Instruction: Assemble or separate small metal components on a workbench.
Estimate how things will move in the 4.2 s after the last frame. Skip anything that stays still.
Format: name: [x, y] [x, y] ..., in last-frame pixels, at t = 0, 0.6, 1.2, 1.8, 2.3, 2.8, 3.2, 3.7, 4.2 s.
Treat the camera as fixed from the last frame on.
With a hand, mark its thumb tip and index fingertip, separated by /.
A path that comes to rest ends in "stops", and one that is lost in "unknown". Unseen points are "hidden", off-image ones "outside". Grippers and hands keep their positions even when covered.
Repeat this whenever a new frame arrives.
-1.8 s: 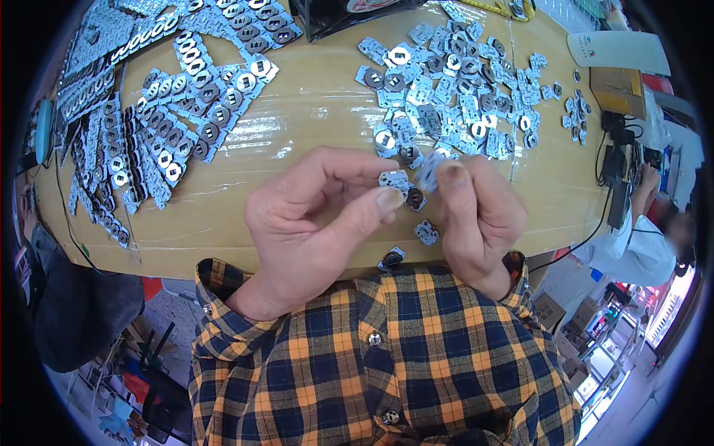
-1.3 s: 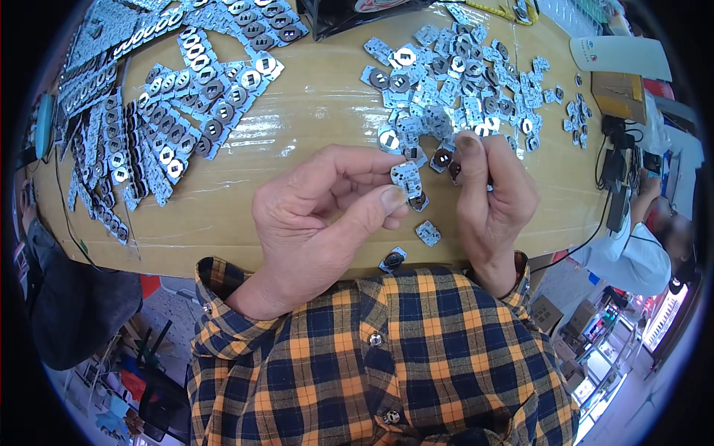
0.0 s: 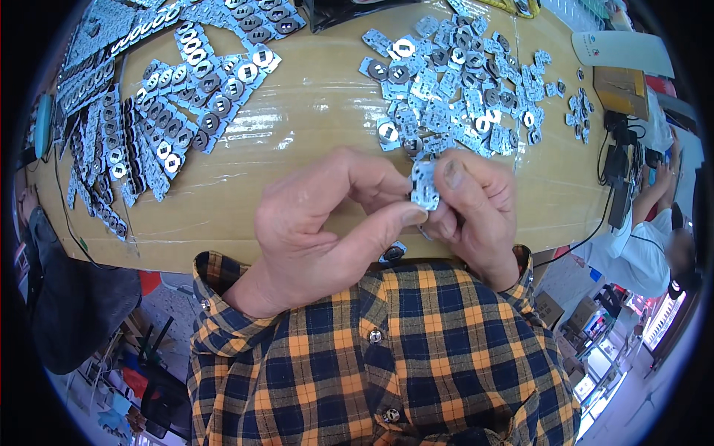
pile of small circuit boards: [454, 86] [454, 86] [454, 86] [454, 86] [454, 86] [454, 86] [454, 86] [466, 90] [487, 94]
small circuit board: [424, 186] [500, 139] hidden hidden hidden hidden hidden hidden hidden
small circuit board: hidden [420, 195] [412, 188] [427, 209] [413, 180] [425, 184] [420, 195] hidden hidden
small circuit board: [428, 229] [428, 229] [428, 229] [428, 229] [428, 229] [428, 229] [428, 229] [444, 211] hidden
small circuit board: [393, 252] [393, 252] hidden hidden hidden hidden hidden [426, 194] hidden
silver coin cell battery: hidden [499, 142] [441, 185] [446, 188] [432, 186] [444, 163] [438, 170] [528, 132] hidden
left hand: [401, 215]/[394, 184] [395, 198]/[406, 184] [383, 210]/[398, 202] [388, 234]/[412, 218] [395, 201]/[405, 195] [399, 211]/[411, 188] [396, 221]/[400, 186] [416, 211]/[425, 127] [460, 191]/[473, 64]
right hand: [453, 158]/[438, 204] [502, 145]/[489, 149] [445, 183]/[428, 217] [453, 180]/[437, 219] [427, 191]/[424, 195] [439, 166]/[432, 189] [436, 173]/[438, 199] [528, 134]/[525, 129] [527, 128]/[528, 132]

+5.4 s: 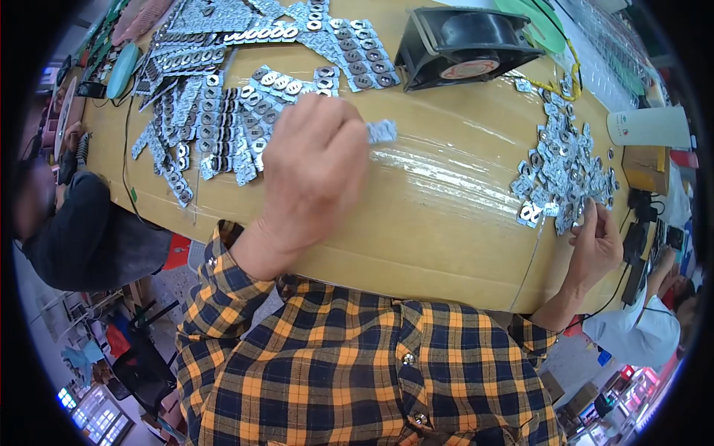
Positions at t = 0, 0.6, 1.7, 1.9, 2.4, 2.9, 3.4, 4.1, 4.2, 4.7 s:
strip of joined circuit boards: [344, 136] [364, 168] [401, 229] [402, 240] [411, 226] [411, 226] [411, 223] [419, 219] [414, 219] [406, 215]
silver coin cell battery: hidden hidden [461, 241] [454, 248] [467, 223] [467, 222] [468, 219] [492, 194] [492, 195] [506, 187]
small circuit board: hidden hidden [455, 245] [447, 252] [456, 228] [455, 228] [457, 225] [479, 189] [485, 191] [502, 189]
small circuit board: hidden hidden [436, 241] [425, 247] hidden hidden hidden [446, 216] [445, 219] [439, 211]
left hand: [360, 146]/[354, 139] [373, 178]/[378, 158] [378, 225]/[379, 187] [405, 245]/[410, 203] [416, 232]/[436, 210] [408, 235]/[434, 212] [419, 227]/[427, 211] [422, 227]/[431, 213] [421, 225]/[429, 212] [419, 217]/[421, 203]
right hand: [592, 204]/[592, 201] [558, 209]/[564, 191] [456, 243]/[450, 248] [453, 249]/[454, 250] [467, 221]/[457, 236] [467, 220]/[458, 234] [467, 217]/[459, 234] [483, 200]/[488, 204] [494, 196]/[499, 200] [519, 190]/[523, 200]

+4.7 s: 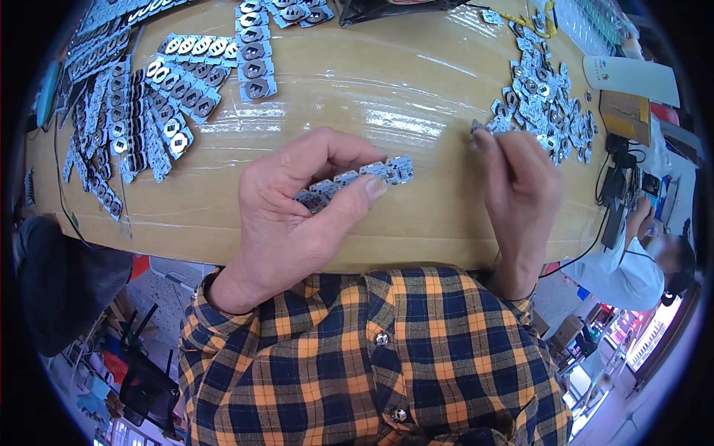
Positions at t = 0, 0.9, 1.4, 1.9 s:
strip of joined circuit boards: [356, 184] [370, 213] [377, 208] [367, 202]
silver coin cell battery: [479, 132] [445, 215] [443, 195] [438, 187]
small circuit board: [399, 169] [420, 216] [427, 206] [423, 193]
left hand: [375, 181]/[375, 162] [388, 217]/[394, 210] [400, 211]/[400, 191] [373, 204]/[388, 177]
right hand: [496, 135]/[501, 147] [448, 214]/[445, 225] [439, 190]/[428, 218] [439, 178]/[429, 207]

